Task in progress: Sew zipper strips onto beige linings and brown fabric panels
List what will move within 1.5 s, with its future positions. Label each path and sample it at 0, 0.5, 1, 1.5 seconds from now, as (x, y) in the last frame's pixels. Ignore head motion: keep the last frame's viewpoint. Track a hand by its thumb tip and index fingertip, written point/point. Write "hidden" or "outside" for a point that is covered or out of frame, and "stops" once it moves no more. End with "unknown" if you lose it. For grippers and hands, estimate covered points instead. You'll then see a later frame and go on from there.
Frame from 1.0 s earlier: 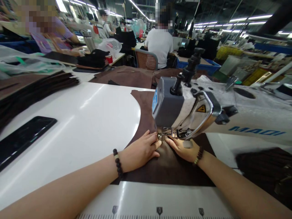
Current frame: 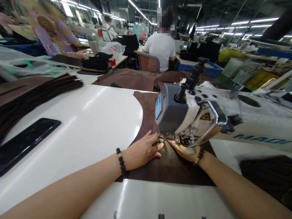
brown fabric panel with zipper: (166, 146) (168, 151) (176, 170) (177, 172)
left hand: (162, 155)/(164, 147) (157, 152)/(161, 146) (166, 161)/(158, 150) (169, 170)/(162, 143)
right hand: (172, 143)/(166, 142) (172, 144)/(170, 145) (171, 165)/(168, 152) (169, 155)/(165, 142)

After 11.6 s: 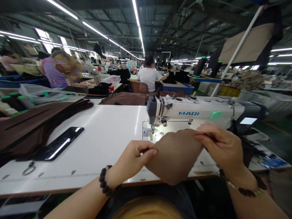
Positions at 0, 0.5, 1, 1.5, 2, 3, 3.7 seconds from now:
beige lining piece: (176, 155) (189, 154) (165, 154) (166, 150) (164, 152) (171, 160) (168, 152)
left hand: (157, 151)/(156, 159) (156, 157)/(162, 155) (167, 174)/(165, 172) (145, 161)/(147, 164) (142, 157)/(139, 160) (153, 143)/(154, 137) (158, 168)/(161, 165)
right hand: (195, 135)/(194, 136) (211, 146)/(211, 145) (175, 168)/(172, 162) (174, 165)/(174, 173) (173, 163)/(176, 169) (158, 160)/(154, 143) (157, 149)/(153, 137)

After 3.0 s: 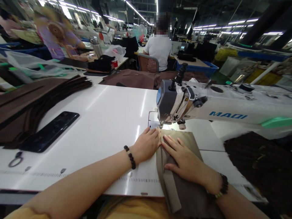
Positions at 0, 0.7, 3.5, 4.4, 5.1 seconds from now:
beige lining piece: (182, 170) (180, 163) (174, 157) (183, 150) (181, 157)
brown zipper strip: hidden hidden (186, 145) (163, 153) (164, 155)
left hand: (161, 143)/(161, 135) (166, 188)/(170, 180) (163, 184)/(165, 172) (161, 182)/(160, 182) (162, 183)/(161, 184)
right hand: (166, 166)/(161, 143) (165, 153)/(161, 134) (197, 167)/(188, 158) (169, 153)/(159, 157) (166, 143)/(161, 136)

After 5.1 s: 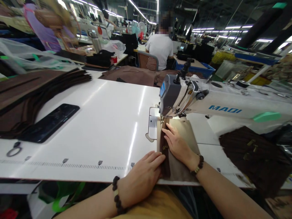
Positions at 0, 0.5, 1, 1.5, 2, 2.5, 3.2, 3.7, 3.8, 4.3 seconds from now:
beige lining piece: (181, 149) (185, 163) (186, 161) (185, 160) (185, 154) (182, 156) (184, 160) stops
brown zipper strip: (165, 147) (167, 164) (166, 163) (166, 163) (167, 156) stops
left hand: (163, 172)/(161, 173) (165, 194)/(165, 195) (164, 184)/(164, 187) (161, 142)/(162, 135) (163, 139)/(163, 132) (162, 140)/(162, 133) (170, 187)/(169, 187) (168, 188)/(167, 188) stops
right hand: (166, 137)/(161, 130) (168, 149)/(161, 138) (167, 149)/(160, 138) (168, 148)/(161, 136) (168, 143)/(162, 132) (168, 141)/(162, 131) stops

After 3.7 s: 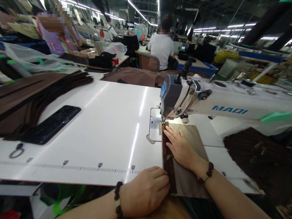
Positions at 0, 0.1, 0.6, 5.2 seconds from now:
beige lining piece: (185, 161) (185, 161) (185, 161) (183, 136)
brown zipper strip: (168, 156) (168, 156) (168, 157) (165, 140)
brown fabric panel with slit: (31, 90) (31, 90) (31, 90) (21, 113)
left hand: (170, 192)/(169, 192) (170, 193)/(168, 192) (170, 193)/(167, 193) (93, 89)/(96, 94)

